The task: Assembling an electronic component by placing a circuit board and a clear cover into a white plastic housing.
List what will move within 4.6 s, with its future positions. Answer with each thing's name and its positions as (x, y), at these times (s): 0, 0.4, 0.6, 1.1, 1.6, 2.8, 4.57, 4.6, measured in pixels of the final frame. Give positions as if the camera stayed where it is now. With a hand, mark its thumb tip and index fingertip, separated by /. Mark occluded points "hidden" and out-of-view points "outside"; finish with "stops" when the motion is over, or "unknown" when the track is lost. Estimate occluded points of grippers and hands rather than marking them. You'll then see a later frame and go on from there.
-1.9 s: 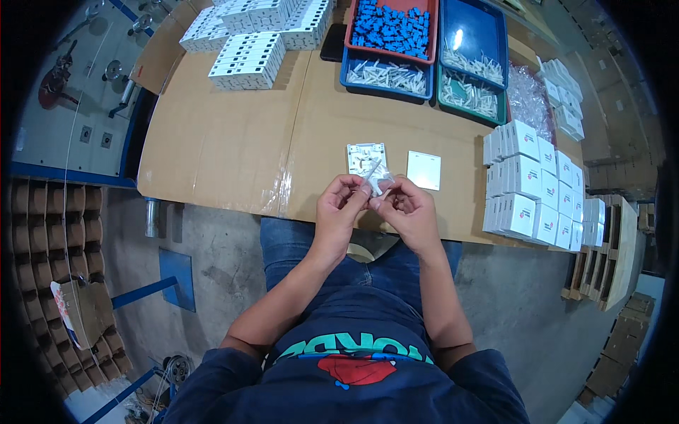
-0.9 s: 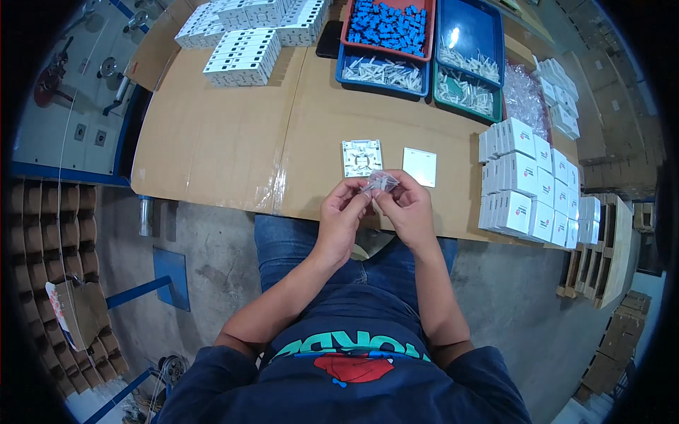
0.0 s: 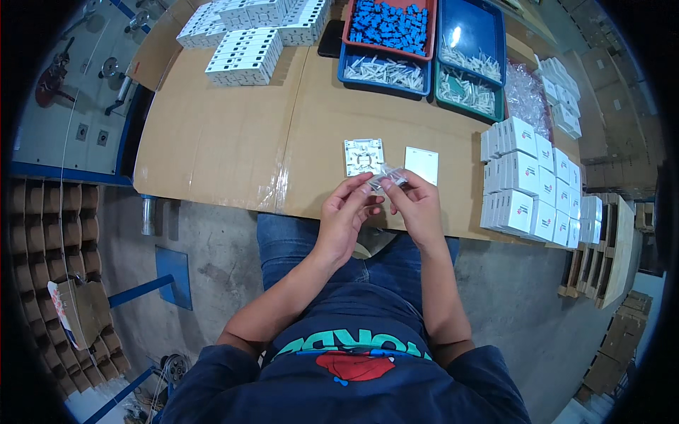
small clear plastic bag of screws and wall plugs: (384, 179) (377, 181) (378, 180) (378, 183) (376, 184) (373, 184) stops

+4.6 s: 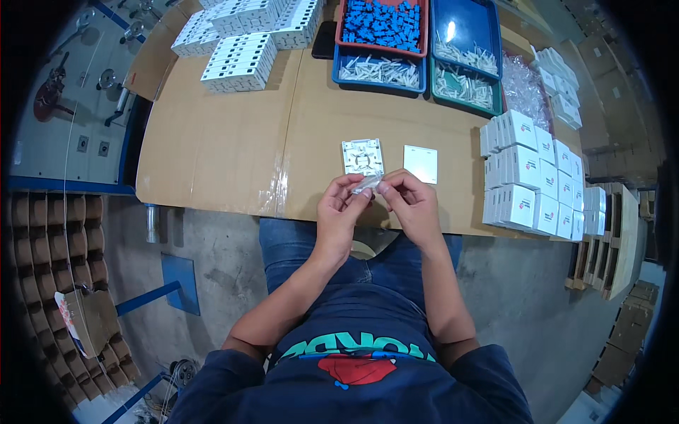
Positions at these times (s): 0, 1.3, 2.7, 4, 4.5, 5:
small clear plastic bag of screws and wall plugs: (367, 184) (370, 184) (380, 181) (388, 170) (382, 174) (380, 174)
right hand: (382, 184)/(383, 185) (380, 188)/(379, 183) (390, 185)/(393, 175) (398, 182)/(401, 154) (394, 186)/(397, 164) (392, 190)/(395, 166)

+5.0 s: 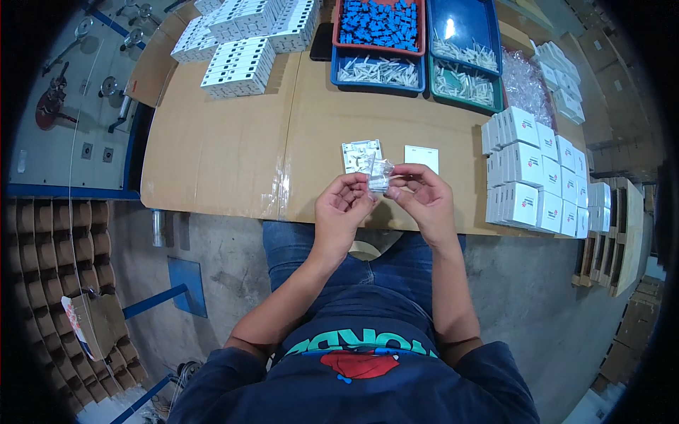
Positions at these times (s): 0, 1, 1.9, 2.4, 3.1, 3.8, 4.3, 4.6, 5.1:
small clear plastic bag of screws and wall plugs: (380, 177) (372, 182) (377, 187) (378, 192) (374, 200) (378, 196) (376, 198) (377, 199) (372, 196)
left hand: (372, 194)/(367, 179) (366, 187)/(365, 179) (368, 189)/(367, 175) (366, 188)/(369, 182) (366, 188)/(371, 185) (370, 192)/(371, 181) (374, 193)/(372, 178) (374, 190)/(375, 183) (363, 183)/(366, 179)
right hand: (392, 192)/(394, 169) (384, 196)/(386, 171) (386, 189)/(385, 180) (384, 193)/(385, 169) (382, 197)/(382, 183) (390, 194)/(395, 193) (389, 199)/(390, 193) (389, 195)/(390, 187) (388, 193)/(387, 185)

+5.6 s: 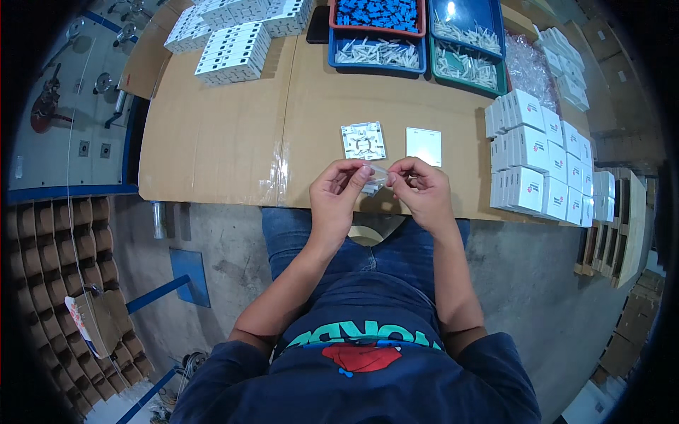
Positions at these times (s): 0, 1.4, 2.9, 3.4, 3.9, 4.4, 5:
small clear plastic bag of screws and wall plugs: (375, 180) (378, 187) (373, 181) (372, 184) (370, 177) (367, 156) (366, 171)
right hand: (389, 179)/(389, 174) (389, 181)/(391, 181) (385, 178)/(383, 174) (388, 180)/(381, 174) (385, 180)/(382, 174) (381, 157)/(379, 150) (378, 172)/(376, 169)

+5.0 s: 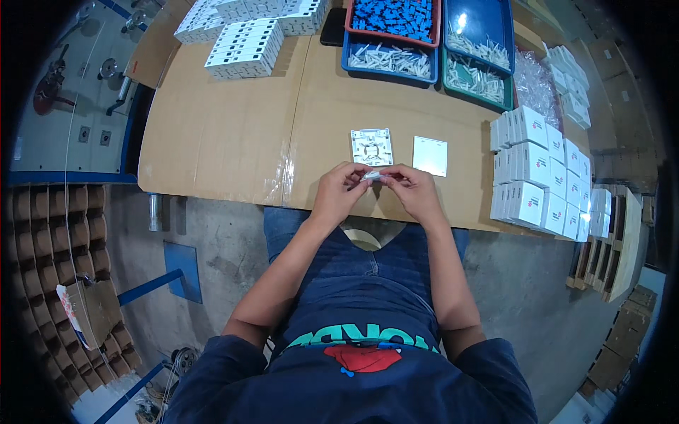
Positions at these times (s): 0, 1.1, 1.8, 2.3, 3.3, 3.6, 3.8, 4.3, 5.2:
small clear plastic bag of screws and wall plugs: (372, 176) (367, 151) (366, 154) (368, 151) (367, 157) (367, 158) (368, 159) (373, 151) (373, 151)
left hand: (368, 182)/(370, 168) (363, 151)/(363, 143) (371, 153)/(366, 146) (367, 151)/(366, 144) (359, 157)/(358, 151) (360, 160)/(357, 153) (362, 172)/(357, 153) (363, 176)/(341, 131) (376, 176)/(347, 136)
right hand: (385, 178)/(382, 175) (381, 162)/(381, 156) (381, 164)/(383, 160) (381, 169)/(381, 162) (380, 170)/(380, 163) (380, 170)/(381, 163) (383, 169)/(383, 162) (386, 168)/(386, 160) (407, 154)/(407, 149)

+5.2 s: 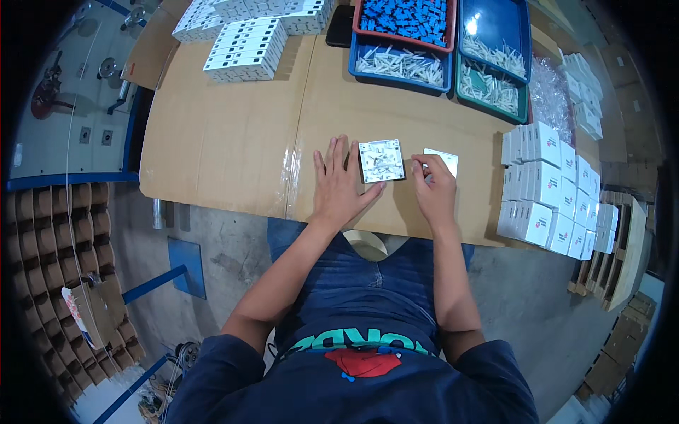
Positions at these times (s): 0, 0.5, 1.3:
right hand: (415, 165)/(414, 160) (434, 173)/(460, 165) (426, 29)/(427, 24)

